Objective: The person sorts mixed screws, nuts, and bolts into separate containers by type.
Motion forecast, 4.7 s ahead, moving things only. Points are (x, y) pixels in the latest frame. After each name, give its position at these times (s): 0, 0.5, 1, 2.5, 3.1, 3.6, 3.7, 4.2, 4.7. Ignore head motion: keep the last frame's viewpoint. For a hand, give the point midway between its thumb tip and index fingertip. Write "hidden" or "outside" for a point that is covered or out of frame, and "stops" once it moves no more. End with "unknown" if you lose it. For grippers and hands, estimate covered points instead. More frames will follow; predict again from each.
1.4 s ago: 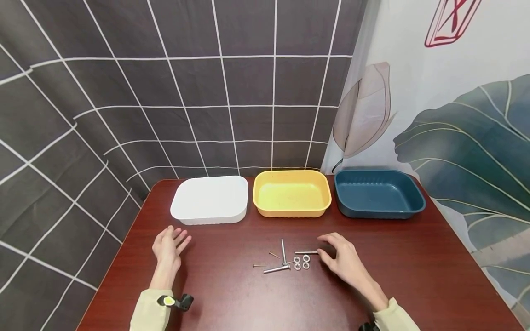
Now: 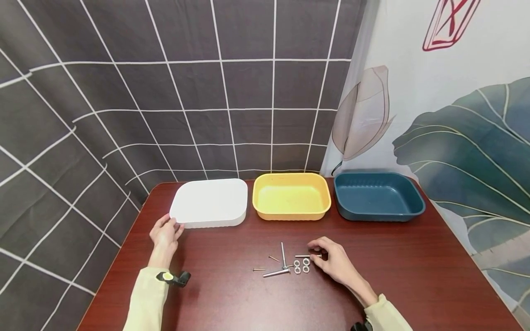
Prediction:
slim silver bolt: (307, 256) (308, 256) (308, 257) (269, 220) (234, 207) (222, 209) (222, 210) (224, 212) (227, 215)
right hand: (314, 254) (315, 257) (315, 259) (275, 222) (241, 209) (229, 211) (229, 211) (236, 206) (264, 208)

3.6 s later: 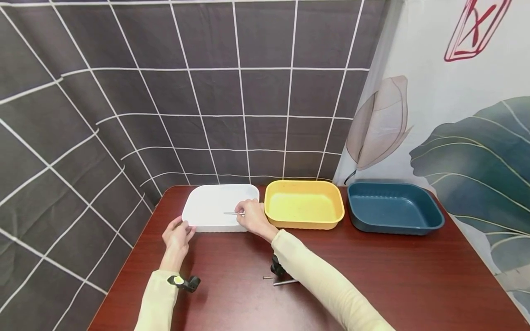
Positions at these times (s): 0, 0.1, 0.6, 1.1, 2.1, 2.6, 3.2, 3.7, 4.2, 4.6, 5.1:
slim silver bolt: (295, 264) (295, 264) (295, 264) (295, 264) (295, 264) (295, 264) (294, 258) (295, 258) (294, 251) (290, 239) (268, 217)
right hand: (240, 215) (240, 216) (248, 211) (276, 214) (301, 242) (300, 252) (298, 259) (298, 259) (298, 255) (293, 242) (271, 220)

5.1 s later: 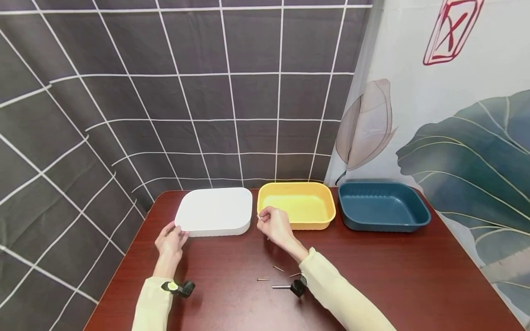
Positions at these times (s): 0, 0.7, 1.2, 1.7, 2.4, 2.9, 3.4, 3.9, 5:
slim silver bolt: (260, 218) (234, 204) (231, 206) (213, 221) stops
right hand: (263, 221) (238, 206) (235, 206) (249, 201) (283, 250) (289, 273) (289, 282) (286, 283) (286, 289)

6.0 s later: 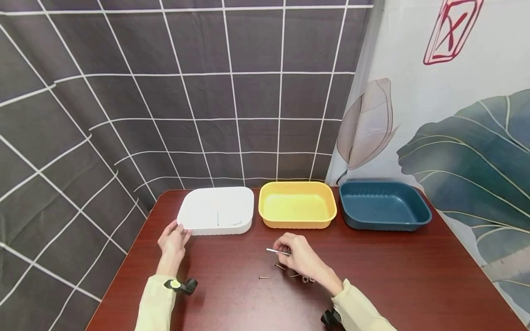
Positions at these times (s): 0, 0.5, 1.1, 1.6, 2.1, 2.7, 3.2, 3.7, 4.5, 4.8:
thick silver bolt: (278, 252) (260, 235) (237, 218) (224, 215) (228, 217) stops
left hand: (182, 223) (181, 224) (181, 224) (181, 224) (182, 224) (182, 224) (184, 227) (249, 219) (264, 218) (265, 217)
right hand: (280, 254) (261, 237) (239, 220) (228, 217) (231, 218) (275, 205) (311, 224) (327, 242) (328, 260) (322, 268)

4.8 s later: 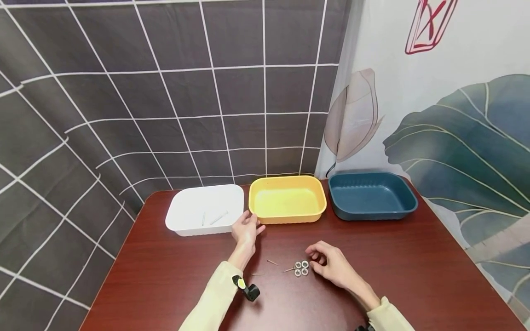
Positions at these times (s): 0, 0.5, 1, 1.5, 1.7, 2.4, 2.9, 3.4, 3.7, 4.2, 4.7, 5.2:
silver hex nut: (305, 264) (305, 264) (305, 264) (305, 264) (306, 264) (311, 229) (305, 207) (304, 206) (305, 205) hidden hidden hidden
right hand: (313, 261) (308, 263) (309, 266) (307, 268) (307, 268) (313, 231) (307, 209) (306, 208) (308, 205) (313, 209) (310, 246) (305, 264)

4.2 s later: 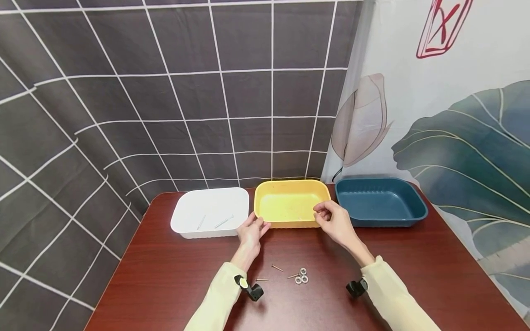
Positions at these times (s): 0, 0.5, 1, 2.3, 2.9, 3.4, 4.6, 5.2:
silver hex nut: (303, 271) (303, 271) (303, 271) (303, 271) (305, 268) (312, 233) (315, 215) (315, 215)
right hand: (319, 214) (315, 251) (310, 270) (305, 275) (308, 271) (316, 236) (321, 207) (322, 216)

